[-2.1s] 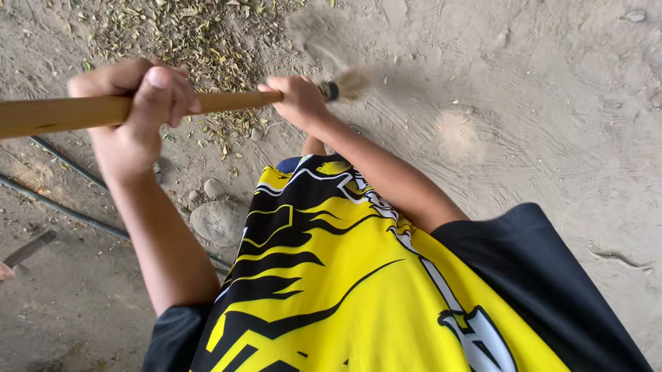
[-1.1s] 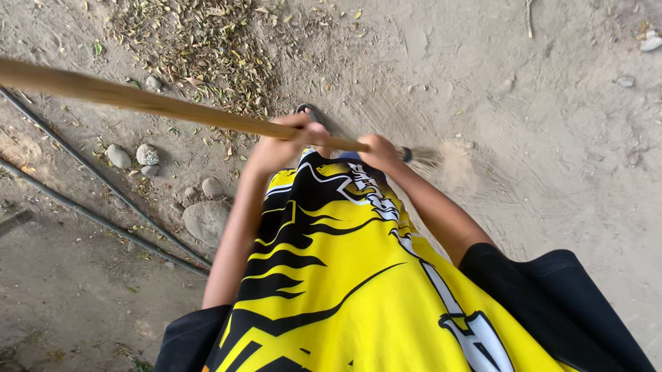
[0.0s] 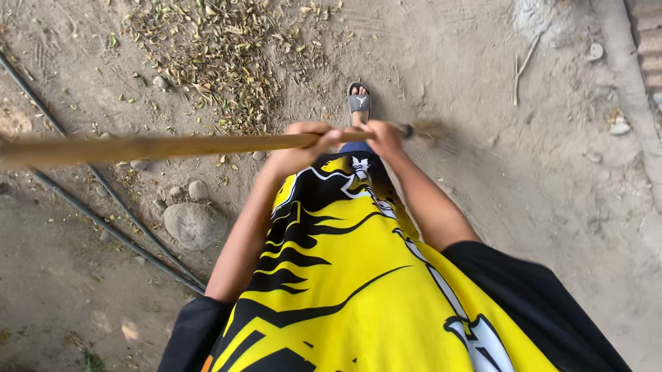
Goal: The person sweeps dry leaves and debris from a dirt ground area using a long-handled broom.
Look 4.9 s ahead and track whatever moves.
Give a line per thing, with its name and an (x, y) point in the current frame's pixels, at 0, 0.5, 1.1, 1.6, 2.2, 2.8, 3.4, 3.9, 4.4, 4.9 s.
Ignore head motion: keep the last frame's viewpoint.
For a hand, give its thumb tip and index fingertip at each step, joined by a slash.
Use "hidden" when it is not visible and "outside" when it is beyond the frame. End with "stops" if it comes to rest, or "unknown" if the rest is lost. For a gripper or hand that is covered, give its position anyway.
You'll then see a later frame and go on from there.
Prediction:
long-handled wooden broom: (264, 143) (281, 68) (214, 57) (217, 23) outside outside outside outside outside outside
left hand: (339, 136)/(340, 138) (247, 28)/(261, 36) (160, 21)/(179, 23) outside outside outside outside outside unknown
right hand: (362, 129)/(369, 131) (315, 68)/(328, 72) (237, 43)/(247, 43) (340, 20)/(339, 17) outside outside outside outside outside outside

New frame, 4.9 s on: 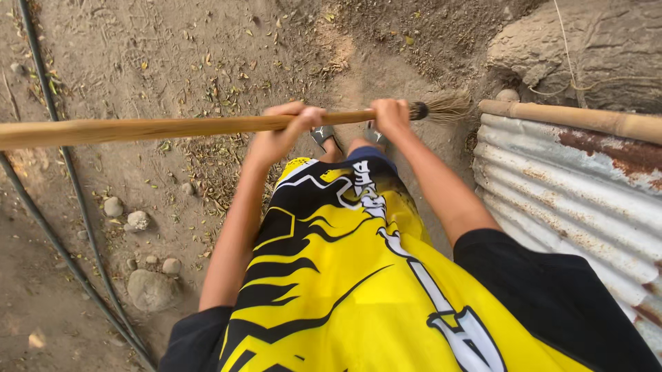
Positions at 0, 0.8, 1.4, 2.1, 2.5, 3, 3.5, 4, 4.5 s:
long-handled wooden broom: (259, 123) (296, 87) (294, 100) (200, 70) (273, 39) outside outside outside outside
left hand: (314, 110)/(320, 118) (370, 49)/(374, 63) (255, 109)/(280, 126) (72, 48)/(118, 85) outside outside outside outside outside
right hand: (370, 113)/(370, 116) (407, 73)/(404, 73) (303, 75)/(316, 76) (237, 59)/(248, 58) outside/(384, 1) outside outside outside outside

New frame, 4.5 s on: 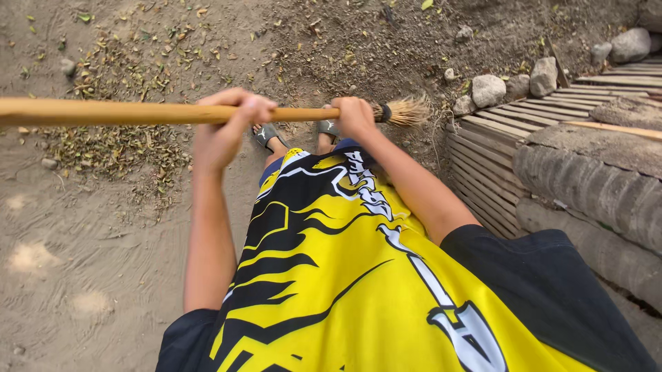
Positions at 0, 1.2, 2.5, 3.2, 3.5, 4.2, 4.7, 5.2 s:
long-handled wooden broom: (288, 114) (201, 133) outside outside outside (264, 263) (301, 158) (277, 293)
left hand: (258, 97)/(264, 111) (132, 121)/(142, 139) outside outside outside (223, 324)/(249, 316) (269, 191)/(287, 190) (247, 361)/(270, 346)
right hand: (323, 108)/(334, 115) (257, 118)/(267, 125) outside/(289, 6) outside outside (281, 224)/(275, 221) (308, 84)/(303, 82) (277, 253)/(278, 244)

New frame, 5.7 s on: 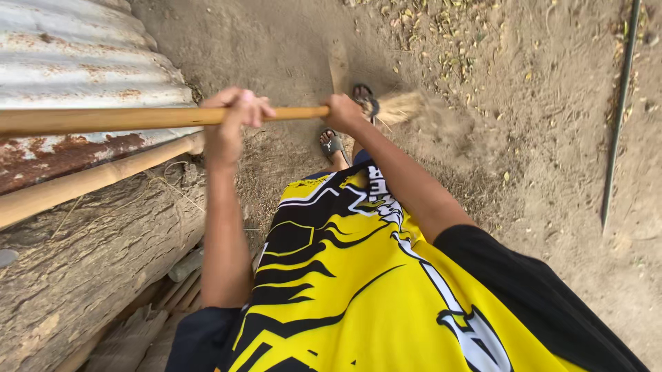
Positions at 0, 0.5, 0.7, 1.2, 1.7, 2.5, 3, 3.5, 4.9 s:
long-handled wooden broom: (284, 114) (283, 63) (313, 29) outside outside outside outside outside outside
left hand: (244, 96)/(249, 121) (249, 27)/(261, 49) outside outside outside outside outside outside outside
right hand: (325, 116)/(323, 112) (318, 69)/(318, 64) (354, 54)/(354, 50) outside outside outside outside outside outside

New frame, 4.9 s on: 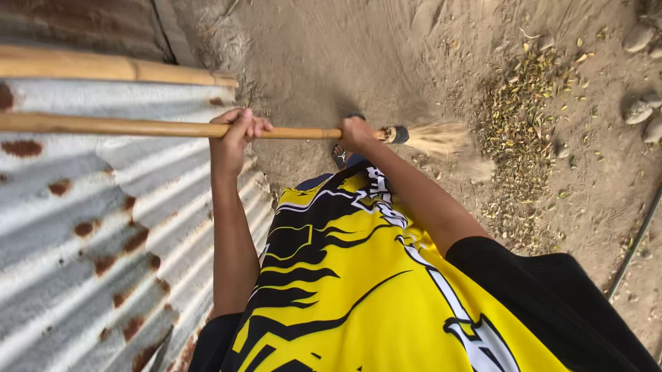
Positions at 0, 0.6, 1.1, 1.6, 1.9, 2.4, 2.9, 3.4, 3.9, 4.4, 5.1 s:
long-handled wooden broom: (284, 133) (341, 1) outside outside outside outside outside outside outside outside (509, 62)
left hand: (248, 109)/(250, 131) outside outside outside outside outside outside outside outside outside (610, 24)/(583, 44)
right hand: (338, 134)/(335, 131) (419, 67)/(418, 66) outside outside outside outside (465, 44)/(464, 45) outside (472, 43)/(480, 49) outside (478, 90)/(483, 90)

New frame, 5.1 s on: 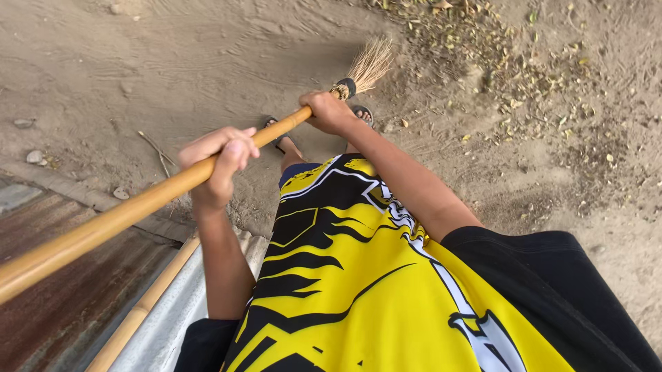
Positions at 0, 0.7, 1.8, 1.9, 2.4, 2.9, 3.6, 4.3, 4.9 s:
long-handled wooden broom: (269, 133) (297, 108) outside outside outside outside outside (155, 104) (137, 103)
left hand: (234, 143)/(247, 151) (275, 115)/(286, 135) outside outside outside outside outside (160, 5)/(190, 39) outside/(141, 22)
right hand: (305, 119)/(309, 114) (320, 89)/(320, 86) outside outside outside (399, 20)/(403, 18) outside (272, 52)/(271, 50) (232, 34)/(231, 31)

